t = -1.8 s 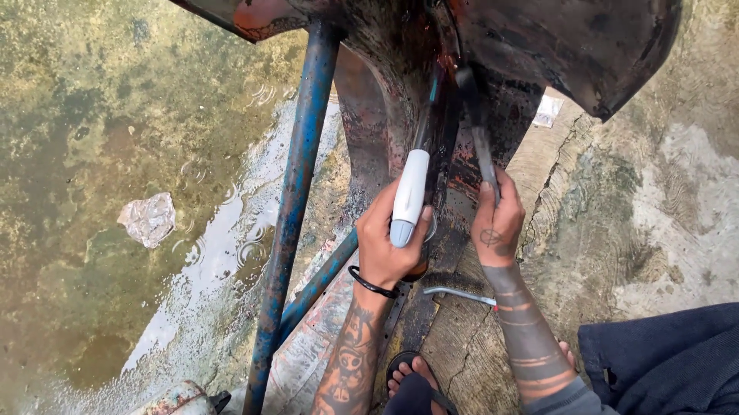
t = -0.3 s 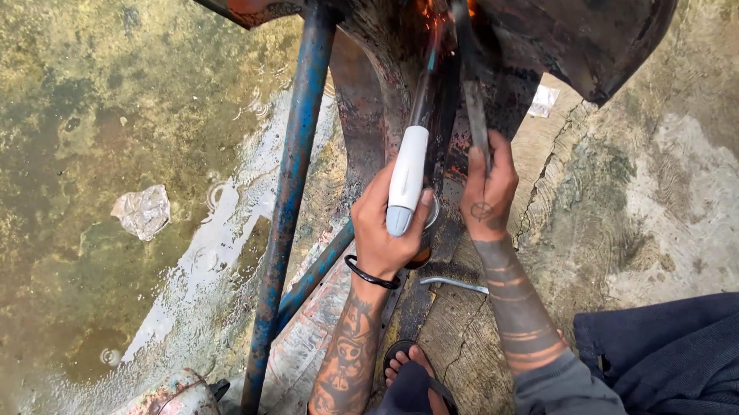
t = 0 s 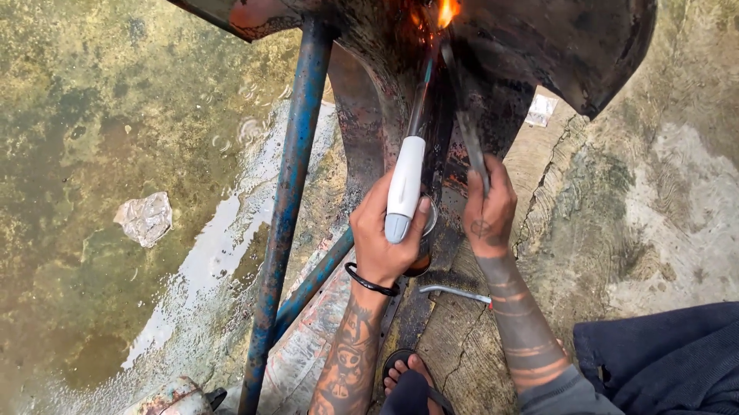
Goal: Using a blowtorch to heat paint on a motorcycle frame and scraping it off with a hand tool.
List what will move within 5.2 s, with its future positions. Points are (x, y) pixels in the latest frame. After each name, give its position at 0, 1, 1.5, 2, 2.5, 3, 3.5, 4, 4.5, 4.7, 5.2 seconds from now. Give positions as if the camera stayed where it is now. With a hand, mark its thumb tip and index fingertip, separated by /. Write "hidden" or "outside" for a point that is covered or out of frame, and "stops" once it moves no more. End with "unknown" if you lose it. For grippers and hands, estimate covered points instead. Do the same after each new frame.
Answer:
white blowtorch with gas canister: (406, 187) (408, 188) (407, 187) (402, 185) (398, 188) (396, 187) (387, 193) (389, 196) (412, 207) (403, 207) (412, 205)
metal scraper with dark blade: (466, 124) (481, 112) (473, 106) (462, 127) (462, 111) (457, 107) (446, 87) (466, 128) (490, 243) (526, 243) (457, 209)
left hand: (424, 199)/(408, 164) (425, 202)/(405, 161) (425, 200)/(406, 161) (422, 199)/(404, 161) (416, 199)/(399, 163) (417, 200)/(397, 163) (408, 205)/(387, 166) (408, 210)/(390, 172) (429, 221)/(413, 190) (419, 216)/(408, 187) (426, 218)/(413, 187)
right hand: (478, 168)/(475, 157) (488, 161)/(485, 149) (481, 156)/(478, 143) (476, 172)/(473, 160) (473, 159)/(470, 147) (468, 153)/(471, 139) (454, 138)/(460, 123) (477, 175)/(477, 168) (508, 270)/(474, 278) (532, 274)/(500, 279) (462, 248)/(462, 237)

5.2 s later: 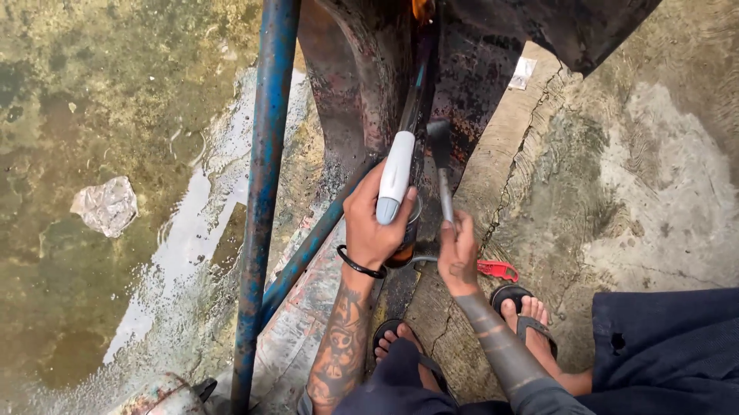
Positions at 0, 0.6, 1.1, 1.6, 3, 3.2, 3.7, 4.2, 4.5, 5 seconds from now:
white blowtorch with gas canister: (396, 176) (399, 171) (403, 166) (404, 161) (405, 156) (405, 154) (395, 165) (398, 166) stops
metal scraper with dark blade: (443, 180) (440, 138) (442, 142) (445, 137) (449, 122) (450, 130) (438, 122) (432, 128) (431, 130) (434, 122)
left hand: (412, 189)/(397, 156) (413, 186)/(399, 154) (420, 182)/(405, 148) (423, 178)/(406, 143) (424, 167)/(406, 135) (424, 168)/(408, 137) (417, 175)/(399, 146) (419, 180)/(402, 149) (423, 177)/(405, 145) (423, 175)/(409, 146)
right hand: (449, 220)/(449, 209) (439, 184)/(442, 167) (443, 181)/(451, 153) (442, 182)/(453, 156) (452, 158)/(461, 124) (457, 170)/(462, 138) (444, 165)/(448, 137) (441, 174)/(440, 147) (442, 175)/(441, 146) (442, 164)/(441, 133)

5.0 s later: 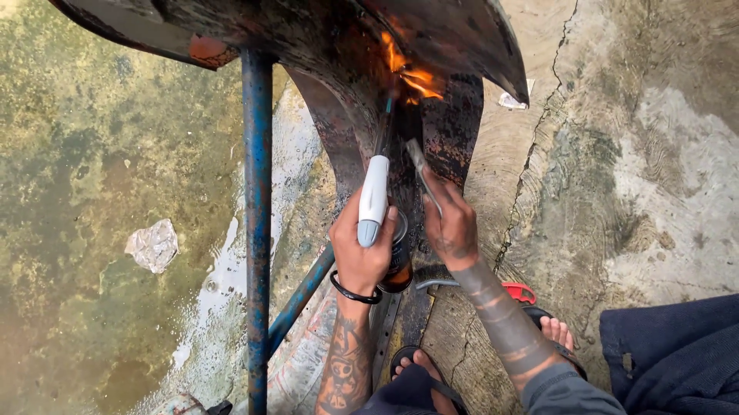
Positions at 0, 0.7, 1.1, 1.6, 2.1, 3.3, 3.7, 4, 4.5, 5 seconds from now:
white blowtorch with gas canister: (374, 201) (376, 202) (392, 213) (394, 215) (400, 210) (393, 203) (395, 199) (398, 205) (398, 209) (398, 213)
metal scraper with dark blade: (416, 154) (425, 181) (438, 208) (437, 191) (430, 184) (440, 171) (441, 194) (444, 184) (461, 184) (462, 189)
left hand: (394, 209)/(380, 184) (395, 213)/(378, 187) (408, 223)/(395, 200) (407, 225)/(395, 202) (413, 220)/(401, 196) (406, 212)/(393, 188) (407, 211)/(396, 187) (410, 215)/(400, 192) (411, 219)/(402, 200) (409, 221)/(401, 207)
right hand: (429, 192)/(423, 164) (438, 221)/(437, 194) (443, 233)/(448, 211) (444, 224)/(438, 222) (433, 218)/(432, 218) (447, 204)/(446, 201) (451, 215)/(449, 213) (448, 209)/(451, 206) (469, 218)/(470, 206) (471, 223)/(473, 213)

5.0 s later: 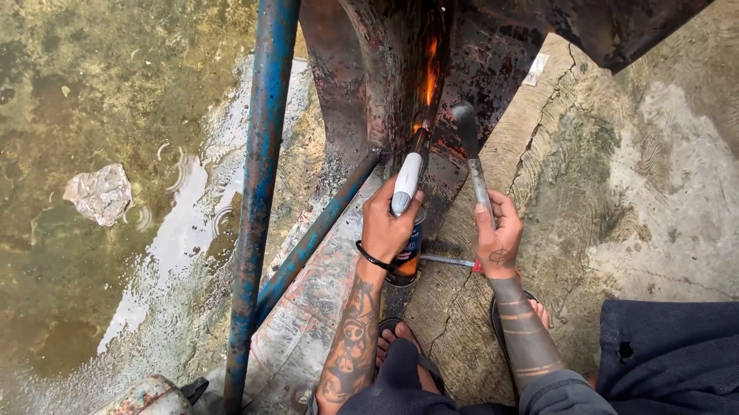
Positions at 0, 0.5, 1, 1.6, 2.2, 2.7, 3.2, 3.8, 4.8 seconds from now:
white blowtorch with gas canister: (408, 184) (407, 183) (416, 182) (423, 190) (419, 189) (419, 191) (422, 182) (428, 164) (434, 145)
metal scraper with dark blade: (475, 165) (607, 187) (718, 115) (555, 184) (547, 190) stops
left hand: (420, 195)/(411, 178) (419, 194)/(411, 175) (432, 192)/(422, 182) (438, 198)/(425, 184) (435, 198)/(424, 189) (435, 199)/(423, 192) (438, 192)/(426, 182) (445, 173)/(433, 159) (453, 156)/(440, 136)
right hand: (481, 201)/(482, 191) (649, 215)/(669, 203) outside (557, 220)/(562, 215) stops

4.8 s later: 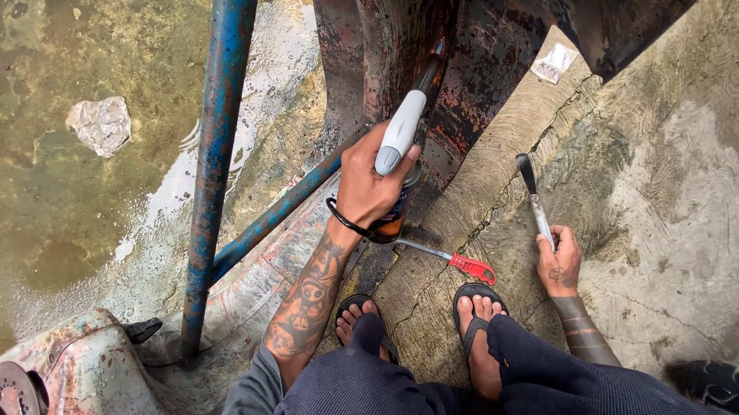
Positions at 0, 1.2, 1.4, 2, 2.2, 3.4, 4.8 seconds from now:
white blowtorch with gas canister: (401, 134) (400, 95) (403, 100) (396, 90) (398, 91) (380, 85) (309, 63)
left hand: (417, 148)/(409, 125) (419, 113)/(409, 84) (421, 119)/(412, 92) (415, 107)/(406, 83) (419, 108)/(409, 84) (402, 105)/(388, 67) (358, 87)/(325, 20)

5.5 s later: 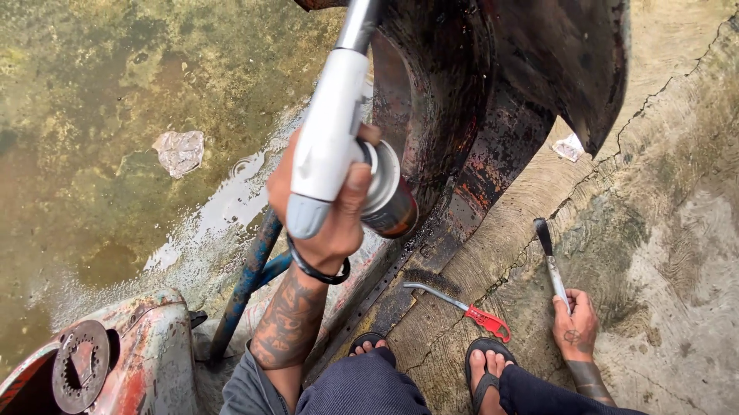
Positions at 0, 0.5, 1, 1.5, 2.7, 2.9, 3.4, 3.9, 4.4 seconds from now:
white blowtorch with gas canister: (329, 144) (313, 137) (325, 143) (361, 156) (333, 137) (359, 148) (396, 160) (415, 167) (427, 175)
left hand: (375, 169)/(342, 108) (349, 160)/(327, 99) (371, 178)/(339, 99) (406, 202)/(380, 115) (371, 159)/(349, 100) (393, 166)/(375, 118) (424, 177)/(413, 140) (435, 184)/(424, 155) (445, 188)/(435, 171)

